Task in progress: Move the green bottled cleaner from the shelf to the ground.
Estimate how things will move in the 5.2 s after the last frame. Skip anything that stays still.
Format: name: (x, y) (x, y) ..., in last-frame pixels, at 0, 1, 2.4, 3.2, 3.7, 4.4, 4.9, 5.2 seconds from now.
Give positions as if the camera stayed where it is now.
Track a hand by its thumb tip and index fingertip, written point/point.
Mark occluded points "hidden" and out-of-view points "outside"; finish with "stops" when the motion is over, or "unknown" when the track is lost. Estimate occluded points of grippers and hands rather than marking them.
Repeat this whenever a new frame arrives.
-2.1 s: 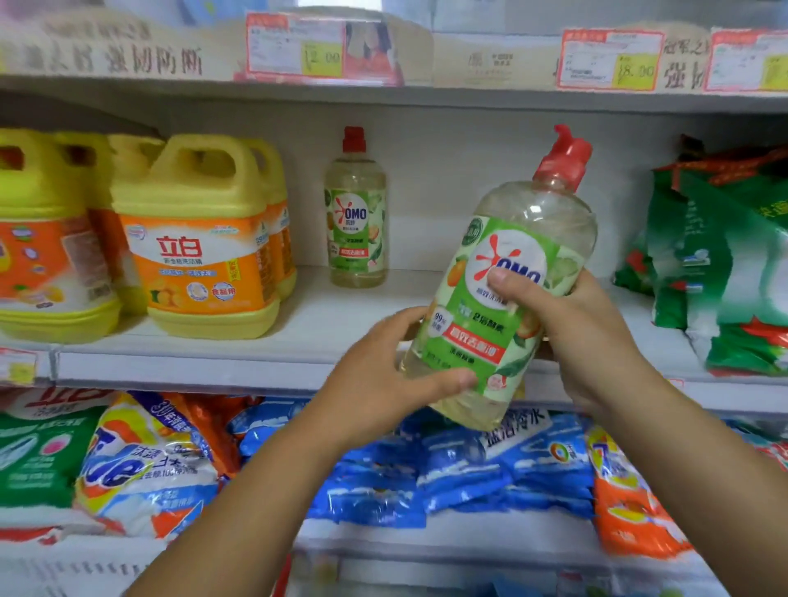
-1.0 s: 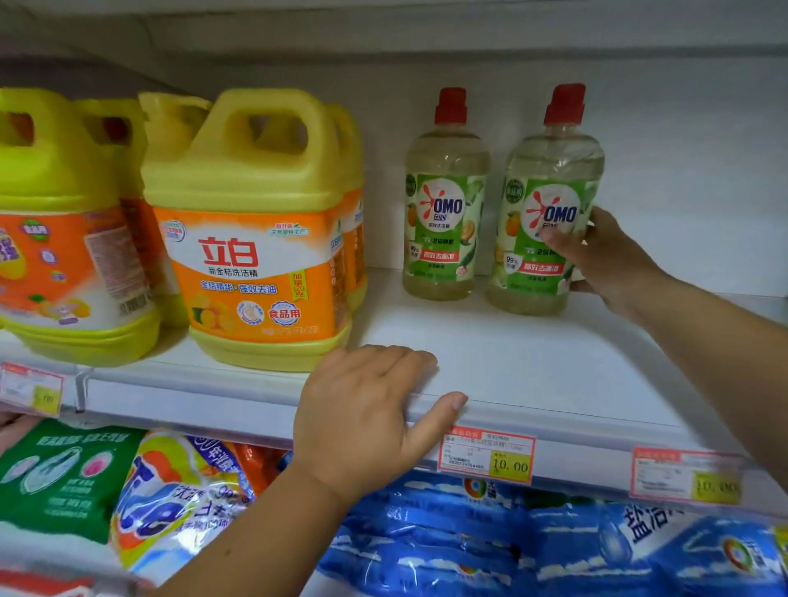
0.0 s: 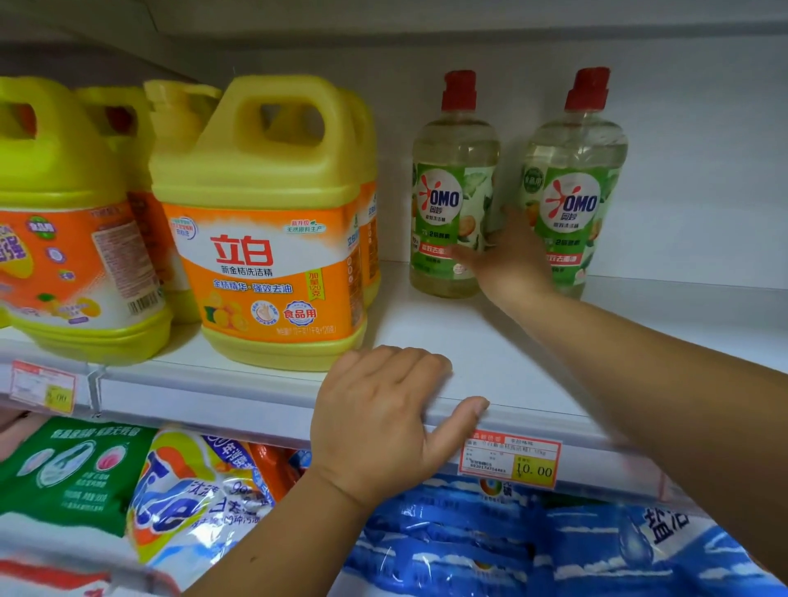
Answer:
green OMO pump bottle: (452, 197) (598, 266) outside outside outside (560, 251) (486, 221) (476, 208)
left hand: (476, 391)/(443, 377) (678, 475)/(540, 304) outside outside outside/(744, 548) (446, 399)/(429, 368) (433, 396)/(415, 387) (429, 393)/(414, 385)
right hand: (441, 245)/(482, 211) (636, 325)/(610, 282) unknown

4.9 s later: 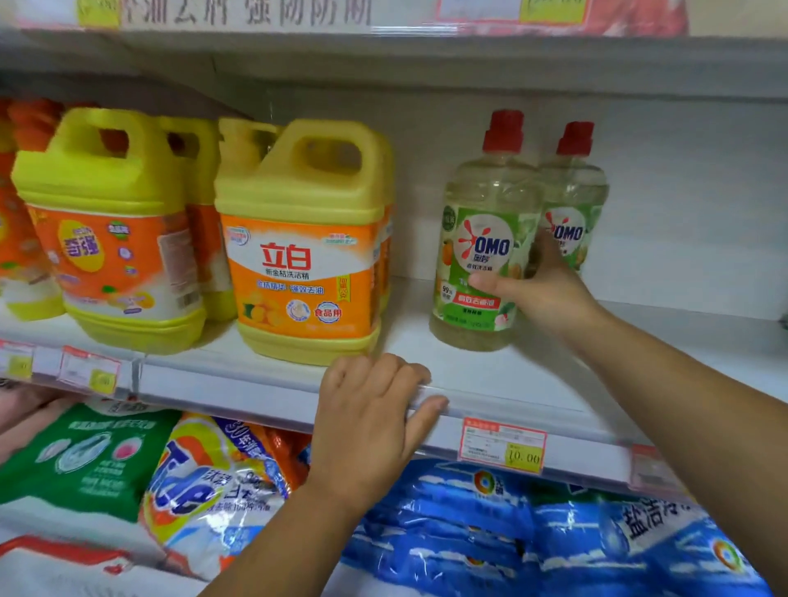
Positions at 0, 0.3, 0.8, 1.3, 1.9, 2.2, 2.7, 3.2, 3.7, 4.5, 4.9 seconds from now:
green OMO pump bottle: (488, 244) (478, 232) (474, 229) (473, 227) (526, 337) (526, 337) (526, 337) (526, 337) (526, 337) hidden hidden
green OMO pump bottle: hidden hidden hidden hidden outside outside outside outside outside (486, 263) (473, 250)
left hand: (439, 388)/(421, 383) (436, 385)/(421, 382) (434, 385)/(418, 382) (431, 386)/(415, 383) outside outside outside outside outside (510, 347)/(457, 260) (463, 323)/(425, 239)
right hand: (467, 280)/(497, 236) (460, 259)/(493, 234) (458, 258)/(506, 240) (465, 269)/(498, 250) outside outside outside outside outside (483, 250)/(510, 215) (467, 300)/(489, 258)

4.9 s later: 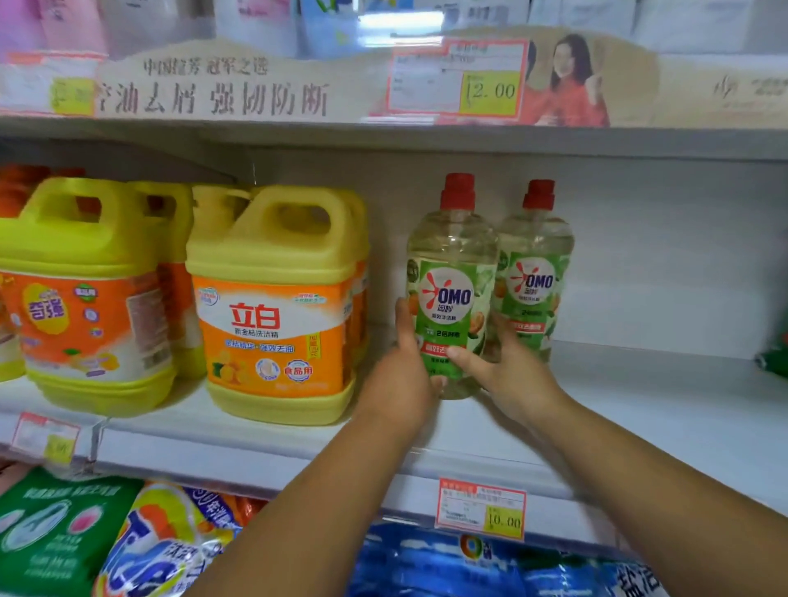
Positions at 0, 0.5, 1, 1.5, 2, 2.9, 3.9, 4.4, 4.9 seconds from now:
green OMO pump bottle: outside outside outside outside outside (565, 327) (544, 315) stops
left hand: (441, 374)/(400, 290) (449, 367)/(431, 298) outside outside outside (570, 422)/(533, 355) (476, 502)/(468, 452) outside outside
right hand: (444, 351)/(464, 307) (463, 353)/(463, 332) outside outside outside (549, 374)/(564, 303) outside/(621, 583) outside outside

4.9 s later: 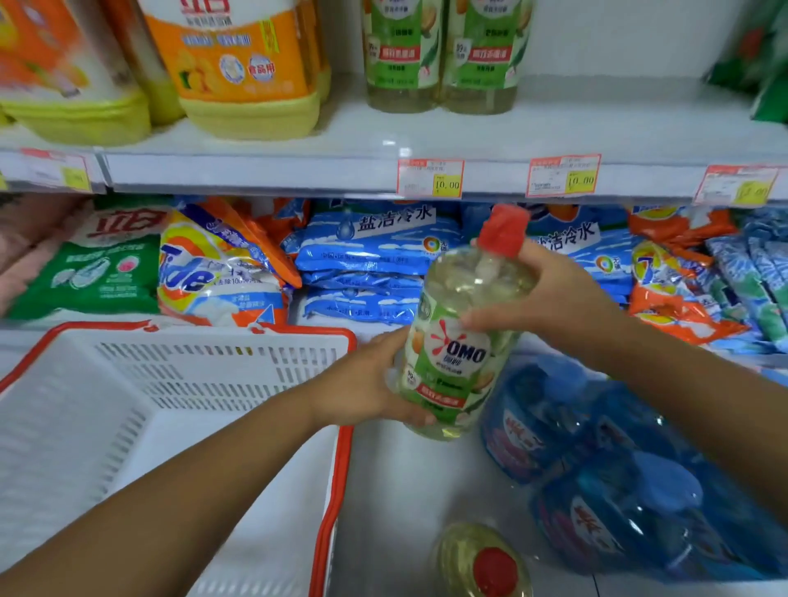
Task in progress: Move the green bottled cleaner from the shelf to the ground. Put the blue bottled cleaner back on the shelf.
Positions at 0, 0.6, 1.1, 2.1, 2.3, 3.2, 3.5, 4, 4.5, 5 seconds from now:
green OMO pump bottle: (465, 335) outside outside hidden hidden (389, 7) stops
green OMO pump bottle: (483, 565) (483, 565) (483, 565) (483, 565) (483, 565) (520, 280) (586, 25) outside (511, 7) (489, 16)
left hand: (433, 419)/(437, 340) (450, 139)/(421, 43) (411, 113)/(363, 44) (421, 458)/(435, 422) (418, 478)/(430, 447) (495, 367)/(486, 307) (542, 183)/(530, 99) (525, 86)/(489, 20) (429, 91)/outside (420, 89)/outside
right hand: (460, 334)/(466, 266) (419, 64)/outside (377, 37)/outside (526, 441)/(504, 408) outside/(475, 507) (561, 260)/(559, 175) (570, 123)/(601, 14) (505, 48)/outside (499, 33)/outside (499, 66)/(535, 20)

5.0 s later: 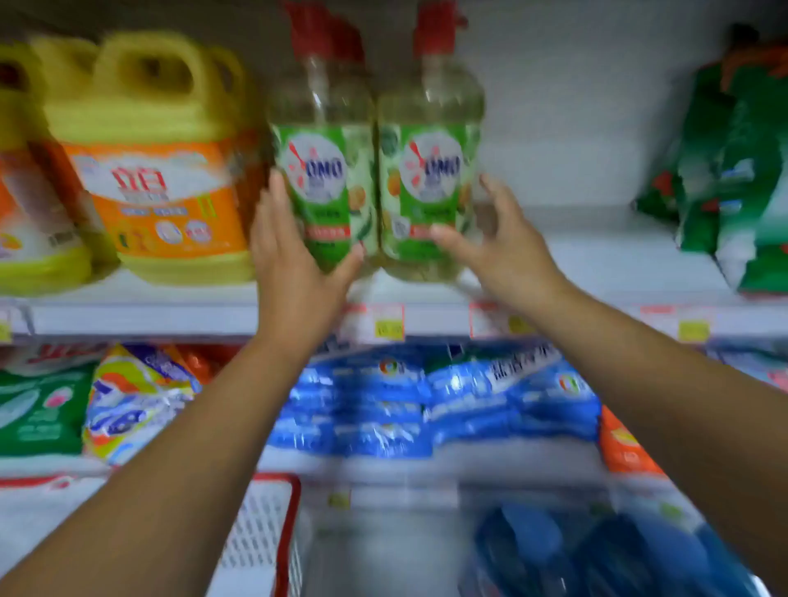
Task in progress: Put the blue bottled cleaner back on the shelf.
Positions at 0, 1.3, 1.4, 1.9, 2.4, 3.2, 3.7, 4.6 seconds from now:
blue pump bottle: (520, 554) (521, 540) (529, 511) (693, 254) (628, 169) (577, 157) (525, 149) (513, 139)
left hand: (357, 248)/(270, 177) outside/(500, 490) outside/(504, 483) (620, 395)/(604, 258) (617, 265)/(581, 172) (560, 234)/(533, 173) (470, 293)/(448, 273) (469, 296)/(444, 276)
right hand: (429, 232)/(460, 191) (551, 566)/(532, 476) (567, 531)/(549, 422) (697, 403)/(637, 282) (640, 247)/(644, 145) (580, 188)/(582, 134) (520, 191)/(551, 156) (509, 179)/(534, 160)

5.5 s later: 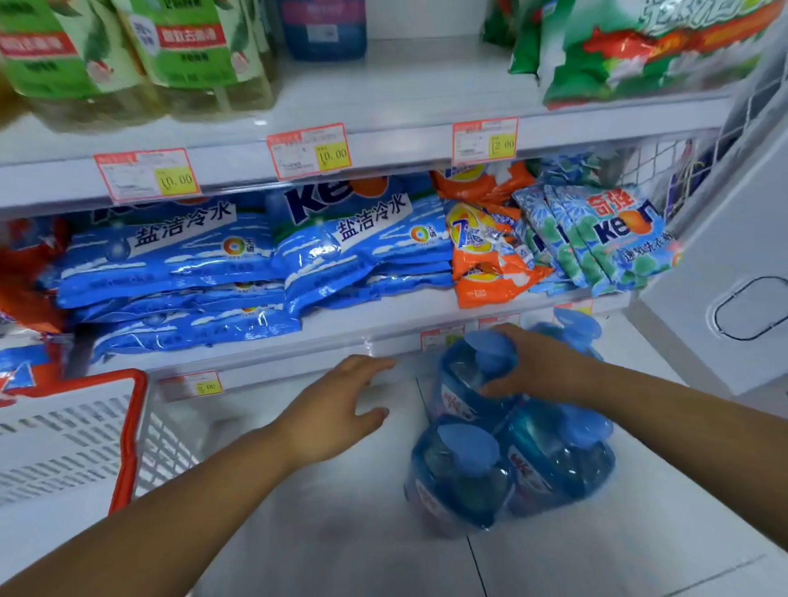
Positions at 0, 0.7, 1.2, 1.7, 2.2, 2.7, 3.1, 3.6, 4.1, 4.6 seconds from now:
blue pump bottle: (478, 375) (430, 343) (419, 192) outside outside outside outside outside hidden hidden
left hand: (388, 407)/(396, 356) (408, 399)/(398, 304) (391, 291)/(376, 180) (430, 26)/outside outside (357, 115)/(352, 99) (354, 113)/(346, 102) (349, 103)/(338, 71) (400, 477)/(413, 395) (444, 500)/(456, 420)
right hand: (483, 392)/(479, 335) (443, 315)/(436, 279) (410, 325)/(412, 223) (431, 27)/outside outside outside outside outside (484, 392)/(450, 370) (507, 479)/(453, 412)

